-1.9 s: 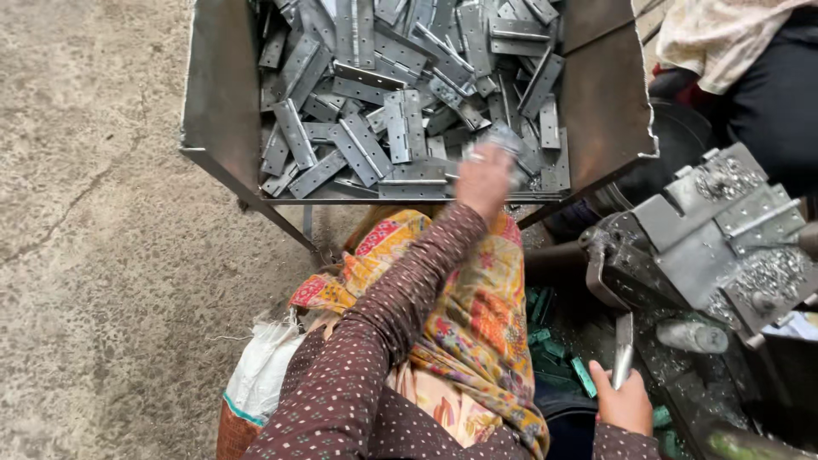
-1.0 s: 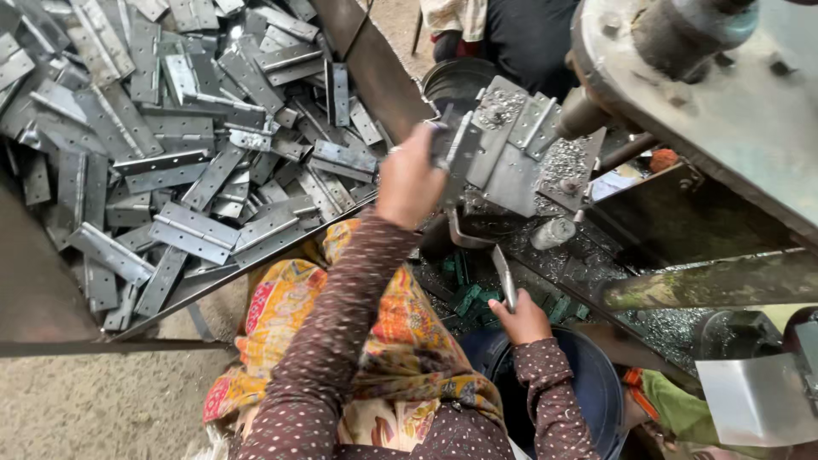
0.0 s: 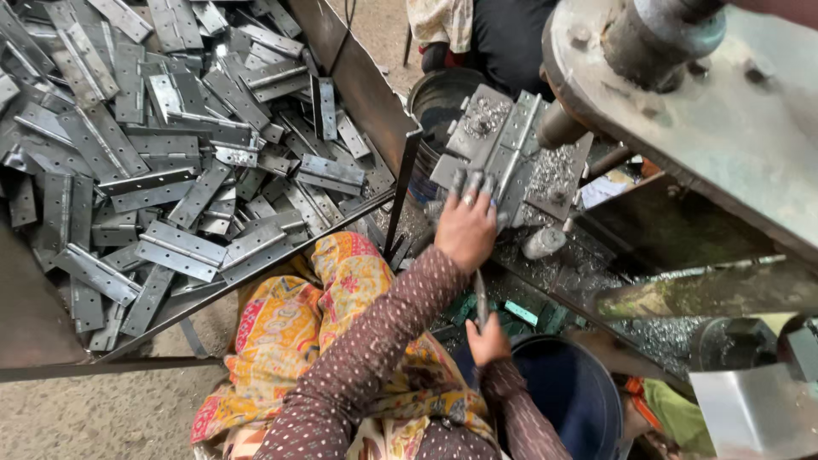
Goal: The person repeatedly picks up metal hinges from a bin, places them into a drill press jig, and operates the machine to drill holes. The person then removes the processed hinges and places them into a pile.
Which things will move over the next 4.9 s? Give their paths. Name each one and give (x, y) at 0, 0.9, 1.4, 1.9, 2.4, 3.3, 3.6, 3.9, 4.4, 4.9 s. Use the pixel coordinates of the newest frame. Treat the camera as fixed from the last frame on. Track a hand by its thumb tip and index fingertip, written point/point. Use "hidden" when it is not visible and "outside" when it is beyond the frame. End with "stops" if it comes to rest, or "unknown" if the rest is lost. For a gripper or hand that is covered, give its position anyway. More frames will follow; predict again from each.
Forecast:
metal lever handle: (481, 296) (478, 295) (489, 288) (493, 286) (497, 290) (484, 295) (481, 297) (481, 291) (491, 288) (492, 292)
steel hinge: (501, 179) (512, 150) (517, 133) (518, 147) (512, 216) (511, 178) (509, 176) (510, 157) (519, 148) (519, 141)
left hand: (491, 215)/(488, 206) (499, 185)/(496, 180) (498, 172)/(494, 174) (499, 196)/(493, 195) (516, 227)/(516, 223) (497, 210)/(493, 199) (493, 207)/(494, 185) (498, 187)/(495, 176) (500, 196)/(498, 194) (498, 193)/(499, 176)

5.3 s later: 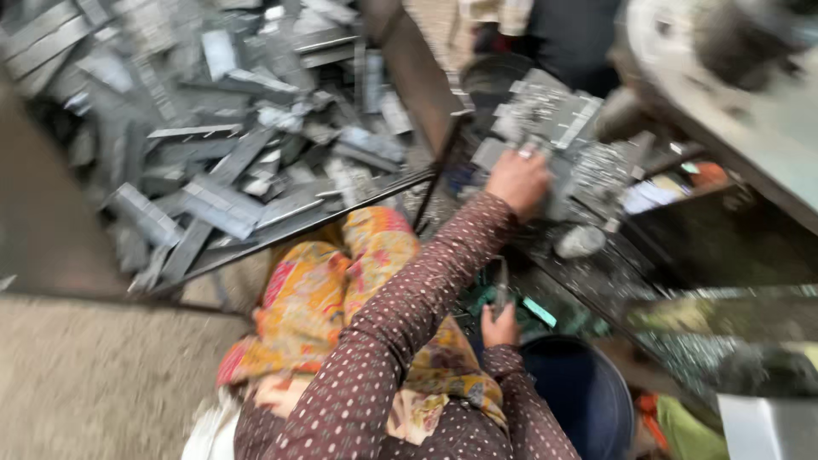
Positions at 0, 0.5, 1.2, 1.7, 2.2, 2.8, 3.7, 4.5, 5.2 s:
metal lever handle: (501, 286) (534, 281) (534, 282) (521, 288) (522, 290) (498, 290) (512, 294) (508, 300) (496, 296)
steel hinge: (240, 157) (245, 155) (244, 150) (504, 173) (548, 194) (563, 180) (572, 161) (589, 140) (581, 138)
left hand: (548, 181)/(543, 179) (286, 157)/(253, 133) (252, 153)/(249, 134) (478, 183)/(500, 157) (545, 224)/(526, 189) (543, 197)/(540, 188) (539, 197)/(539, 189) (558, 170)/(550, 172) (554, 170)/(550, 169)
right hand: (485, 306)/(496, 307) (514, 307)/(530, 317) (517, 307)/(531, 316) (504, 314)/(521, 320) (505, 313)/(529, 316) (486, 308)/(501, 310) (495, 319)/(512, 323) (497, 313)/(510, 319) (483, 310)/(498, 311)

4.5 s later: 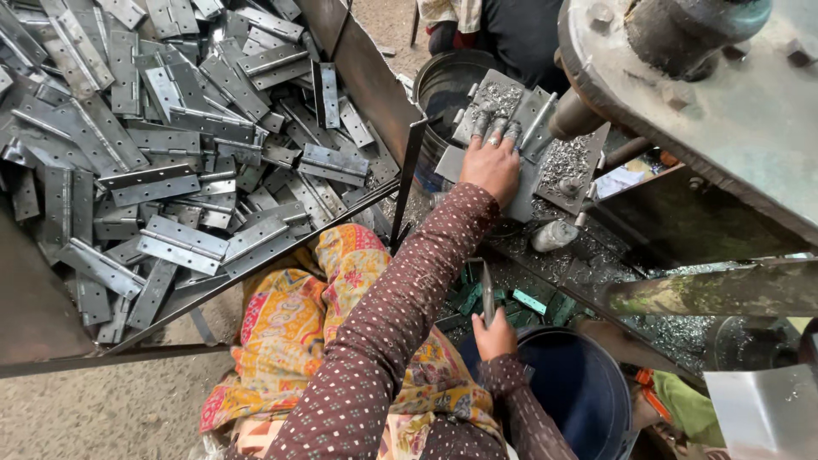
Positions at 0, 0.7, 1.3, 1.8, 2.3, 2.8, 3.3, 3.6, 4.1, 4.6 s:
metal lever handle: (487, 293) (476, 290) (498, 278) (499, 276) (500, 277) (477, 285) (487, 280) (477, 288) stops
steel hinge: (532, 126) (524, 125) (508, 215) (480, 151) (509, 183) (509, 169) (514, 145) (513, 153) (526, 136) (528, 119)
left hand: (513, 158)/(506, 161) (508, 159)/(505, 158) (489, 248)/(496, 228) (507, 191)/(512, 168) (500, 225)/(491, 197) (495, 198)/(493, 188) (506, 171)/(501, 162) (498, 189)/(493, 176) (503, 183)/(498, 179) (507, 161)/(501, 160)

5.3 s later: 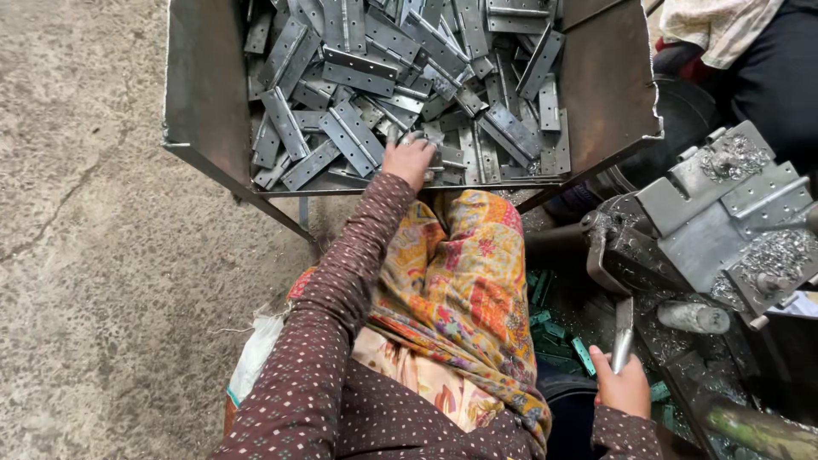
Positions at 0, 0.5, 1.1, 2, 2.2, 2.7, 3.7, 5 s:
metal lever handle: (624, 330) (610, 331) (599, 334) (581, 326) (579, 320) (564, 318) (594, 327) (598, 337)
steel hinge: (767, 204) (767, 204) (767, 204) (773, 185) (780, 177) (779, 183) hidden hidden
steel hinge: (415, 156) (456, 149) (760, 275) (744, 246) (757, 239) (752, 248) (782, 231) (763, 276)
left hand: (422, 157)/(433, 143) (427, 154)/(438, 142) (676, 290)/(673, 256) (665, 250)/(664, 236) (669, 249)/(673, 233) (672, 249)/(671, 237) (680, 246)/(677, 236) (653, 288)/(662, 270)
right hand: (591, 346)/(602, 364) (585, 347)/(598, 361) (573, 347)/(588, 359) (563, 338)/(574, 349) (552, 335)/(560, 344) (548, 332)/(562, 339) (564, 349)/(577, 360) (575, 348)/(588, 363)

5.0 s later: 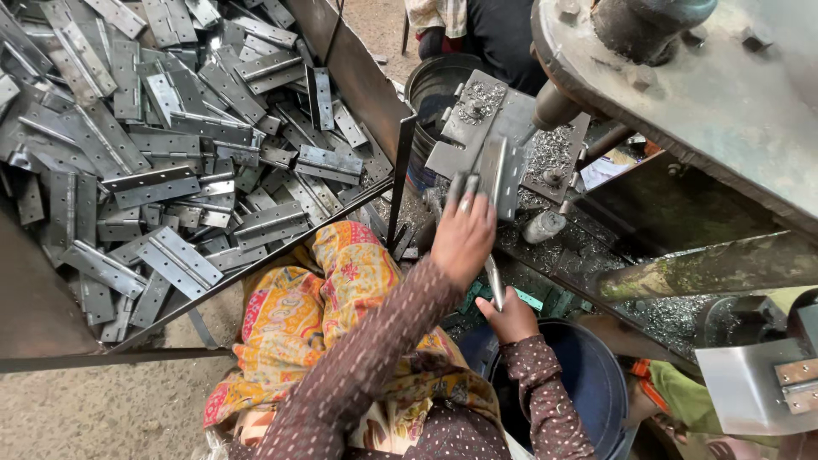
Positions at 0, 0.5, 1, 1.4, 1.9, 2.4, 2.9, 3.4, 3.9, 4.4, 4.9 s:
metal lever handle: (493, 279) (497, 273) (494, 272) (485, 273) (473, 277) (485, 274) (492, 274) (483, 285) (481, 282) (502, 267) (498, 268)
steel hinge: (498, 176) (497, 158) (503, 171) (505, 151) (500, 156) (504, 138) (509, 138) (513, 130) (515, 111) (521, 116) (521, 116)
left hand: (486, 220)/(485, 203) (539, 200)/(534, 184) (505, 196)/(490, 174) (497, 187)/(491, 175) (490, 185)/(487, 173) (491, 172)/(487, 164) (489, 179)/(488, 166) (494, 177)/(490, 166) (495, 181)/(492, 176) (288, 217)/(288, 188) (281, 205)/(285, 200)
right hand: (480, 299)/(499, 304) (483, 296)/(500, 301) (480, 299)/(498, 303) (472, 297)/(485, 298) (469, 298)/(483, 298) (477, 300)/(490, 302) (479, 306)/(495, 308) (471, 302)/(485, 302) (466, 301)/(479, 300) (487, 295)/(502, 301) (486, 295)/(503, 301)

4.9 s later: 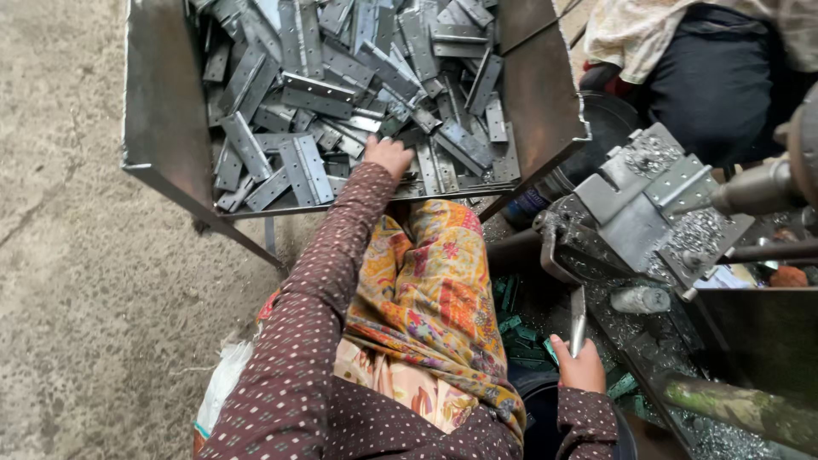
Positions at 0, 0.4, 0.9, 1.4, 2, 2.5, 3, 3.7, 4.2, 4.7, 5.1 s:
metal lever handle: (578, 318) (578, 323) (567, 325) (571, 326) (543, 322) (548, 328) (540, 323) (541, 326) (559, 326) (539, 324) (569, 325)
steel hinge: (681, 188) (681, 188) (681, 188) (681, 188) (709, 179) (711, 172) (709, 167) (718, 153) hidden hidden hidden
steel hinge: (383, 164) (397, 155) (607, 172) (659, 249) (679, 227) (678, 216) (673, 213) (685, 200) (687, 197) (690, 190) (668, 259)
left hand: (403, 161)/(408, 158) (415, 167)/(420, 160) (558, 185)/(574, 149) (628, 281)/(617, 247) (634, 259)/(622, 239) (627, 236)/(623, 226) (621, 238)/(616, 229) (639, 231)/(632, 224) (636, 227)/(638, 213) (635, 216)/(629, 213) (609, 284)/(616, 269)
right hand: (553, 338)/(565, 351) (553, 341)/(563, 356) (543, 343)/(557, 353) (546, 344)/(564, 355) (521, 339)/(533, 345) (525, 334)/(537, 344) (523, 335)/(533, 342) (523, 338)/(533, 347) (535, 349)/(545, 362) (520, 335)/(531, 343) (545, 339)/(560, 352)

